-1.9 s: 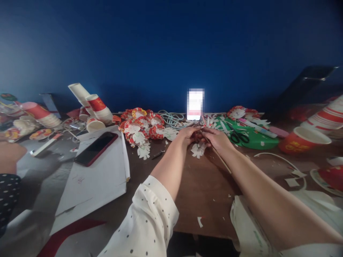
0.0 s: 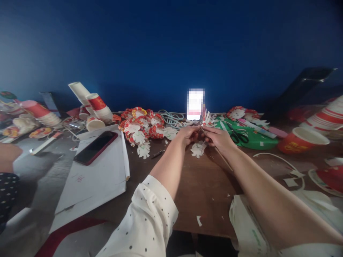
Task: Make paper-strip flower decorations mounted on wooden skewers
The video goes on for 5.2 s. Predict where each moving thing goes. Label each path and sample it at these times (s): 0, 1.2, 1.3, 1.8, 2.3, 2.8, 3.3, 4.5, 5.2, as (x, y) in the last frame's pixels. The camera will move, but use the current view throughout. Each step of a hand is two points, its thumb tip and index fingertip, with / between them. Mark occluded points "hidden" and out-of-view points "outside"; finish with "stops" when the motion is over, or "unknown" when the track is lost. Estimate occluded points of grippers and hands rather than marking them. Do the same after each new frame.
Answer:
left hand: (202, 126)/(201, 126) (200, 128)/(199, 127) (200, 128)/(199, 127) (200, 127)/(199, 126) (199, 125)/(197, 125) (200, 127)/(200, 125) (200, 127)/(199, 126) (200, 120)/(197, 125) (196, 130)/(195, 129)
right hand: (203, 133)/(200, 126) (199, 132)/(198, 131) (200, 133)/(198, 131) (200, 134)/(198, 130) (200, 133)/(197, 128) (201, 132)/(199, 127) (201, 133)/(198, 128) (212, 132)/(207, 130) (214, 132)/(208, 130)

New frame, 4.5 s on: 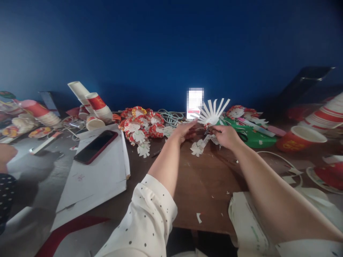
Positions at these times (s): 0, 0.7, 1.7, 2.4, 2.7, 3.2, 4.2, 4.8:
red and white paper-strip flower on a wooden skewer: (210, 121) (209, 122) (203, 126) stops
left hand: (199, 119)/(197, 124) (195, 129)/(195, 128) (198, 129)/(198, 128) (196, 124)/(197, 124) (195, 126)/(197, 123) (197, 128)/(198, 124) (198, 126)/(198, 125) (200, 125)/(200, 125)
right hand: (212, 131)/(206, 129) (214, 131)/(207, 129) (199, 134)/(200, 133) (200, 134)/(197, 128) (200, 133)/(198, 125) stops

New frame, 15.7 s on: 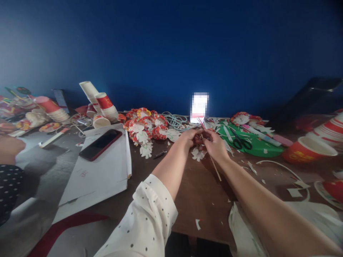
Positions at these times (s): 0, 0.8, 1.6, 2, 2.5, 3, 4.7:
red and white paper-strip flower on a wooden skewer: (204, 129) (209, 128) (212, 125) stops

